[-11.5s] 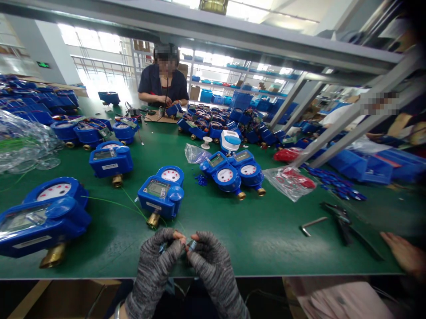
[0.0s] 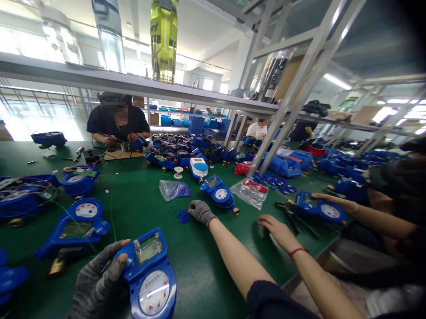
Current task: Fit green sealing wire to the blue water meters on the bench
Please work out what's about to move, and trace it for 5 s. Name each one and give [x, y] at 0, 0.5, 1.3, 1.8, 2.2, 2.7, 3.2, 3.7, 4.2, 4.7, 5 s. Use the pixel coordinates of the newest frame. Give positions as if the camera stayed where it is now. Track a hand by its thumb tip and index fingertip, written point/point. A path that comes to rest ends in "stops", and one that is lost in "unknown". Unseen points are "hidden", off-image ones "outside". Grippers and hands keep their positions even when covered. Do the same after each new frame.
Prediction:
blue water meter: [150, 273] [150, 278] [151, 278] [151, 279] [152, 274] [150, 278] [139, 275] [141, 272] [152, 264] [163, 277] [163, 275]
green sealing wire: [112, 222] [112, 223] [110, 222] [112, 221] [113, 220] [111, 221] [104, 226] [105, 222] [118, 226] [122, 225] [124, 224]
left hand: [128, 255]/[126, 240] [124, 256]/[125, 241] [126, 254]/[127, 241] [127, 256]/[127, 243] [124, 257]/[127, 241] [124, 254]/[127, 242] [124, 257]/[127, 245] [124, 255]/[127, 244] [134, 253]/[137, 245] [145, 264]/[143, 244] [144, 263]/[141, 243]
right hand: [267, 225]/[259, 227] [193, 225]/[195, 223] [168, 262]/[166, 258] [171, 279]/[167, 274] [195, 209]/[192, 207] [192, 211]/[191, 211] [130, 292]/[123, 287] [128, 304]/[128, 298] outside/[132, 306] [174, 202]/[173, 203] [170, 204]/[170, 205]

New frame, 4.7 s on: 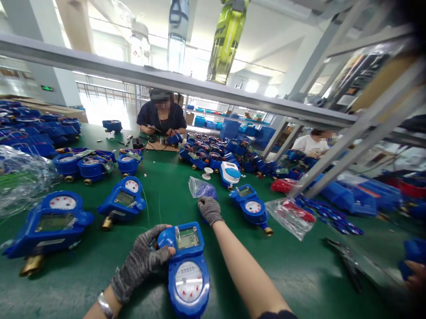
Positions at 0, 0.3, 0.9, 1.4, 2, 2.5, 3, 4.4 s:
blue water meter: [187, 266] [187, 264] [185, 267] [184, 268] [186, 266] [195, 268] [201, 261] [200, 248]
green sealing wire: [159, 206] [160, 206] [163, 207] [162, 206] [162, 205] [164, 200] [169, 204] [178, 208]
left hand: [175, 247]/[172, 229] [173, 246]/[170, 228] [170, 246]/[167, 228] [172, 245]/[167, 227] [171, 244]/[168, 227] [170, 268]/[170, 233] [179, 272]/[178, 242] [184, 263]/[186, 249]
right hand: [201, 200]/[199, 201] [197, 201]/[196, 202] [201, 234]/[200, 232] [201, 238]/[199, 237] [198, 233]/[195, 236] [202, 209]/[200, 207] [209, 205]/[208, 207] [193, 294]/[189, 291]

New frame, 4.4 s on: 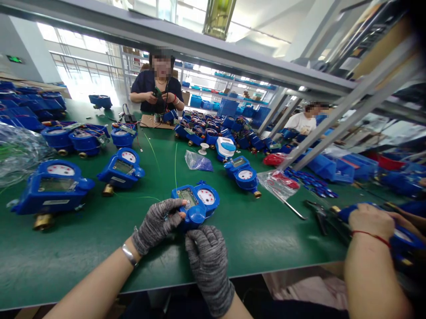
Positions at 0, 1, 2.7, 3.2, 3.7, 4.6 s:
blue water meter: [196, 204] [197, 203] [182, 200] [185, 201] [187, 195] [186, 198]
green sealing wire: [176, 170] [173, 167] [172, 179] [168, 186] [203, 233] [221, 225]
left hand: [182, 213]/[184, 204] [183, 209]/[185, 202] [193, 220]/[192, 212] [165, 210]/[184, 206] [185, 241]/[183, 229] [174, 206]/[170, 199]
right hand: [191, 236]/[188, 235] [190, 237]/[185, 236] [197, 188]/[192, 191] [215, 196]/[214, 192] [222, 229]/[216, 231] [268, 228]/[267, 225]

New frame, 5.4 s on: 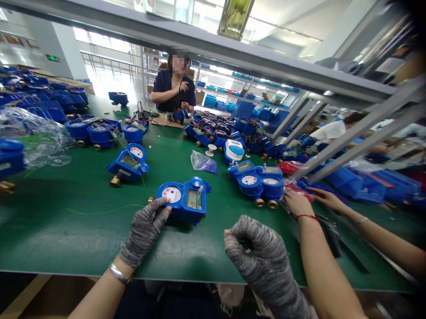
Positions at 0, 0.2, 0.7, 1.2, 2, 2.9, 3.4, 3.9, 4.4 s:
green sealing wire: [208, 229] [204, 228] [199, 227] [186, 220] [190, 248] [172, 230] [163, 228] [167, 229] [171, 228]
small blue-clear seal: hidden hidden hidden hidden hidden [216, 258] [208, 258] [206, 257] [201, 256]
left hand: [169, 209]/[168, 200] [169, 208]/[168, 200] [169, 208]/[168, 200] [169, 220]/[169, 214] [193, 269]/[186, 275] [200, 253]/[196, 250] [199, 254]/[193, 252] [202, 254]/[198, 255] [201, 251]/[195, 261]
right hand: [230, 229]/[234, 244] [225, 229]/[227, 243] [220, 229]/[223, 244] [206, 219]/[210, 228] [206, 236]/[202, 236] [213, 264]/[215, 253] [208, 264]/[210, 249] [206, 264]/[208, 250] [200, 260]/[199, 252]

